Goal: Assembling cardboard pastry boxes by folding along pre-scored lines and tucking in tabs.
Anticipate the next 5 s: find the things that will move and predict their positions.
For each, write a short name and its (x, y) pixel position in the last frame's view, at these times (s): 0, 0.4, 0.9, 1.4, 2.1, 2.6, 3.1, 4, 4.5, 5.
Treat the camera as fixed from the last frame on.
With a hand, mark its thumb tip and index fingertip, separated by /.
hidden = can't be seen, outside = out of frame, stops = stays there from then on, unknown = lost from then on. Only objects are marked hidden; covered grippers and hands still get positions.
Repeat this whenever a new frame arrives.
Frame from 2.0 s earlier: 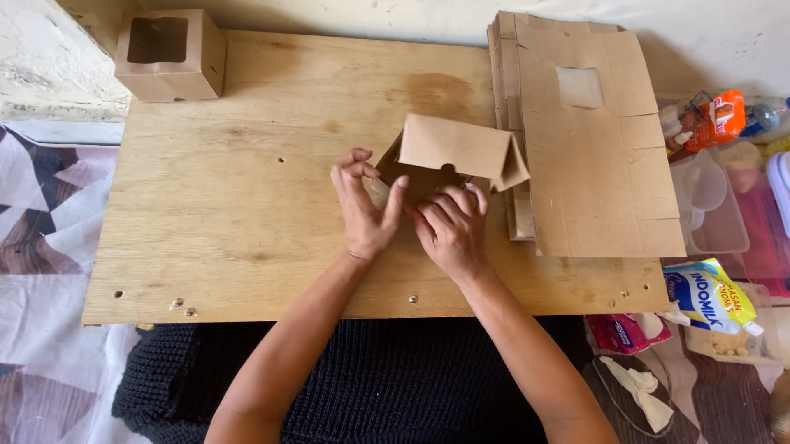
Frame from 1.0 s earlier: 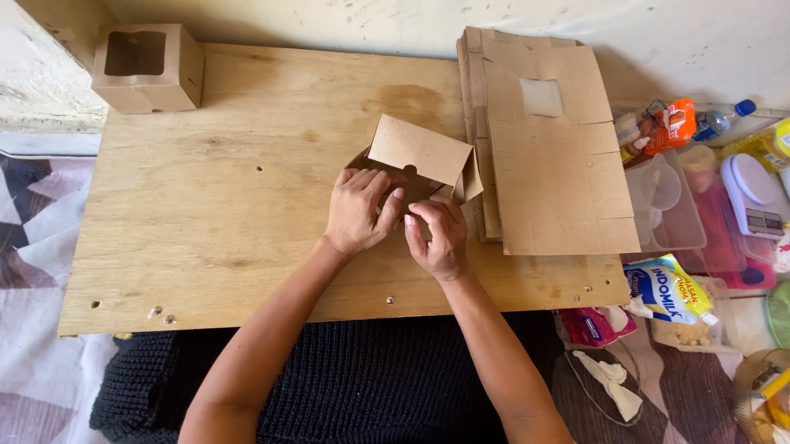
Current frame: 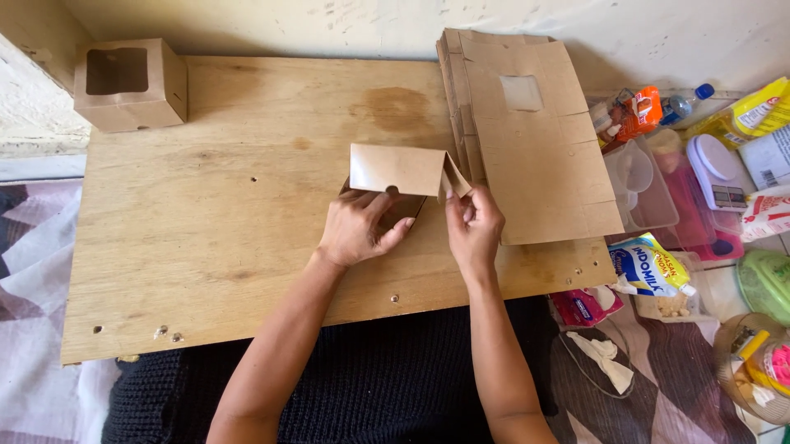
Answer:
brown cardboard pastry box with window: (397, 183) (361, 182) (372, 164) (357, 163) (375, 147) (378, 146) (374, 148) (363, 152) stops
left hand: (407, 222)/(393, 205) (391, 202)/(374, 211) (390, 188)/(383, 200) (392, 191)/(388, 201) (380, 187)/(382, 187) (384, 191)/(388, 187) (380, 189)/(385, 183) (388, 190)/(388, 184) (390, 190)/(392, 191) (387, 187)/(392, 190)
right hand: (447, 190)/(453, 200) (420, 202)/(417, 196) (422, 197)/(420, 186) (393, 201)/(400, 173) (409, 191)/(406, 190) (402, 190)/(407, 199) (396, 188)/(400, 198) (403, 184)/(404, 190) (404, 180)/(405, 185) (400, 178)/(401, 179)

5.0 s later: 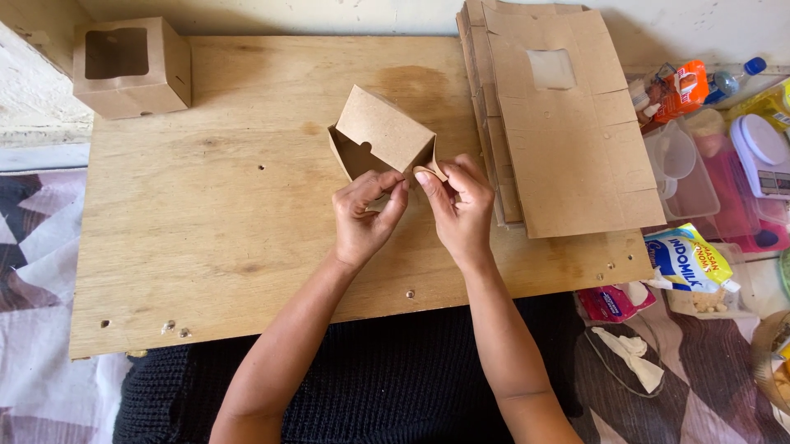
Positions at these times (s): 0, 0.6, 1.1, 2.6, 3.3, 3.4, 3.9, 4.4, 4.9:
left hand: (403, 180)/(407, 183) (408, 185)/(409, 190) (406, 184)/(409, 193) (402, 185)/(408, 170) (411, 188)/(416, 172) (408, 185)/(411, 176) stops
right hand: (416, 170)/(418, 171) (421, 174)/(427, 179) (421, 175)/(426, 180) (424, 180)/(426, 188) (428, 175)/(431, 182) (420, 183)/(422, 181) (422, 179)/(417, 184) (419, 173)/(415, 179) (426, 181)/(429, 174)

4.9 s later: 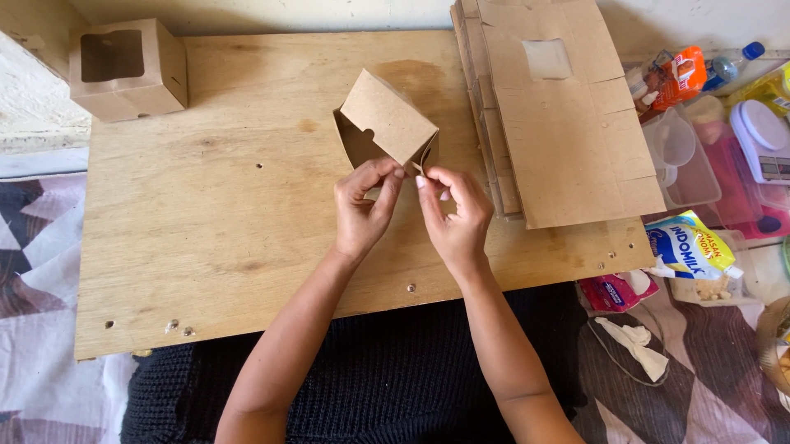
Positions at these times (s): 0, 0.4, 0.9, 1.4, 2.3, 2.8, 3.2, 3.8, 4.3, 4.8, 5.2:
brown cardboard pastry box with window: (385, 128) (385, 138) (393, 140) (397, 146) (393, 148) (404, 139) (389, 145) (390, 196) (403, 184) (396, 190) (395, 213)
left hand: (400, 168)/(406, 167) (409, 176)/(405, 179) (414, 179)/(407, 187) (414, 186)/(403, 188) (400, 175)/(396, 184) (392, 162)/(387, 185) (411, 183)/(401, 194) (370, 206)/(342, 148) (364, 187)/(361, 118) (327, 171)/(341, 115) (339, 216)/(350, 168)
right hand: (423, 175)/(426, 168) (430, 174)/(426, 173) (427, 179)/(419, 178) (426, 190)/(448, 146) (402, 190)/(440, 141) (405, 192)/(445, 143) (386, 198)/(434, 150) (429, 188)/(434, 169) (450, 176)/(446, 161) (440, 169)/(435, 169) (436, 184)/(434, 185)

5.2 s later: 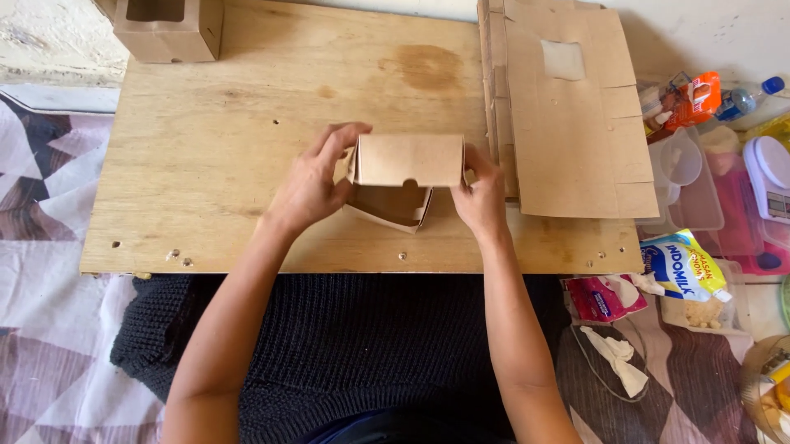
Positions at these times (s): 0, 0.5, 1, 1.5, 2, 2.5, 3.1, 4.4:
brown cardboard pastry box with window: (402, 175) (392, 192) (391, 202) (394, 202) (386, 199) (387, 201) (388, 205) (402, 226)
left hand: (351, 173)/(367, 126) (356, 190)/(355, 155) (348, 228)/(348, 182) (345, 226)/(345, 185) (324, 211)/(343, 171) (320, 205)/(332, 175) (332, 223)/(346, 205) (387, 258)/(342, 197)
right hand: (444, 153)/(442, 154) (434, 218)/(432, 167) (451, 216)/(439, 177) (444, 218)/(433, 181) (442, 215)/(428, 179) (449, 219)/(431, 177) (435, 232)/(427, 196) (413, 266)/(463, 209)

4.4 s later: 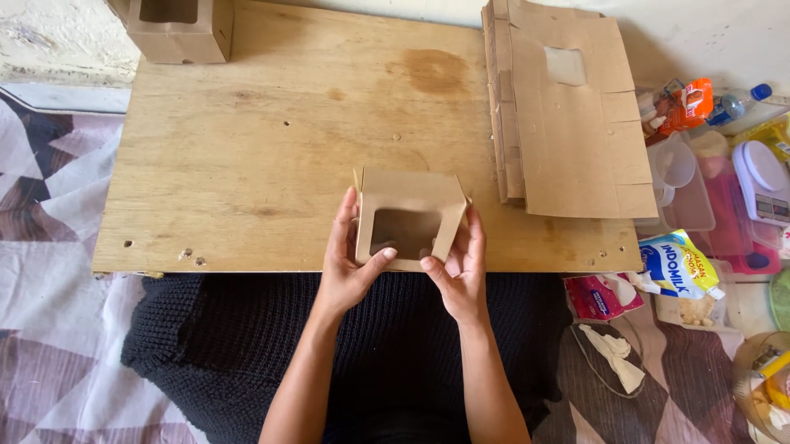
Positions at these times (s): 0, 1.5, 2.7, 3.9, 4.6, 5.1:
brown cardboard pastry box with window: (409, 218) (387, 199) (398, 193) (312, 118) outside outside
left hand: (394, 249)/(350, 189) (364, 214)/(351, 160) (361, 163)/(373, 138) (296, 165)/(250, 119) (148, 33)/outside (150, 31)/outside
right hand: (419, 257)/(468, 202) (417, 231)/(438, 219) (429, 167)/(452, 121) (340, 140)/(358, 114) (189, 23)/(221, 3) outside

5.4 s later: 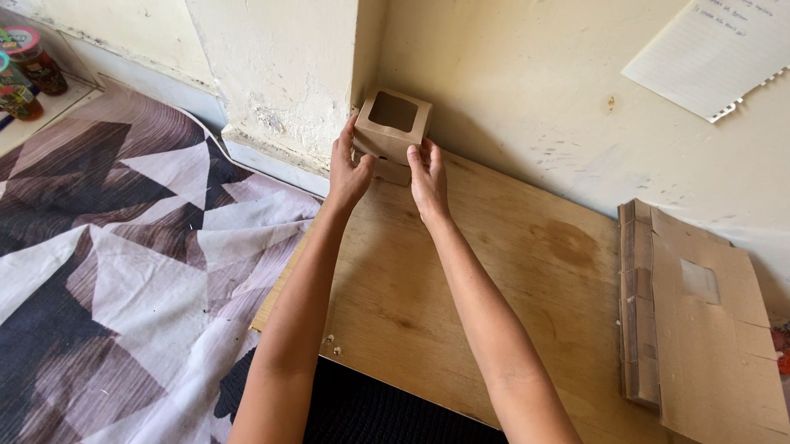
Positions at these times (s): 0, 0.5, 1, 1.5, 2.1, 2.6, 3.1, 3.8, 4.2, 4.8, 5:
flat cardboard box blank with window: (716, 333) (716, 333) (716, 333) (716, 333) (716, 333) (716, 333) (731, 357) (587, 327) (559, 333) (616, 299) (585, 285)
left hand: (367, 158)/(356, 114) (369, 158)/(353, 114) (358, 167)/(314, 122) (515, 248)/(516, 193) (650, 441)/(689, 413) (658, 426)/(697, 410) (655, 425)/(699, 392) (599, 390)/(603, 353) (524, 375)/(532, 347) outside outside/(568, 426)
right hand: (407, 144)/(419, 137) (406, 147)/(419, 134) (414, 158)/(430, 145) (514, 255)/(530, 224) outside/(737, 415) outside/(699, 421) outside outside outside outside outside/(639, 442)

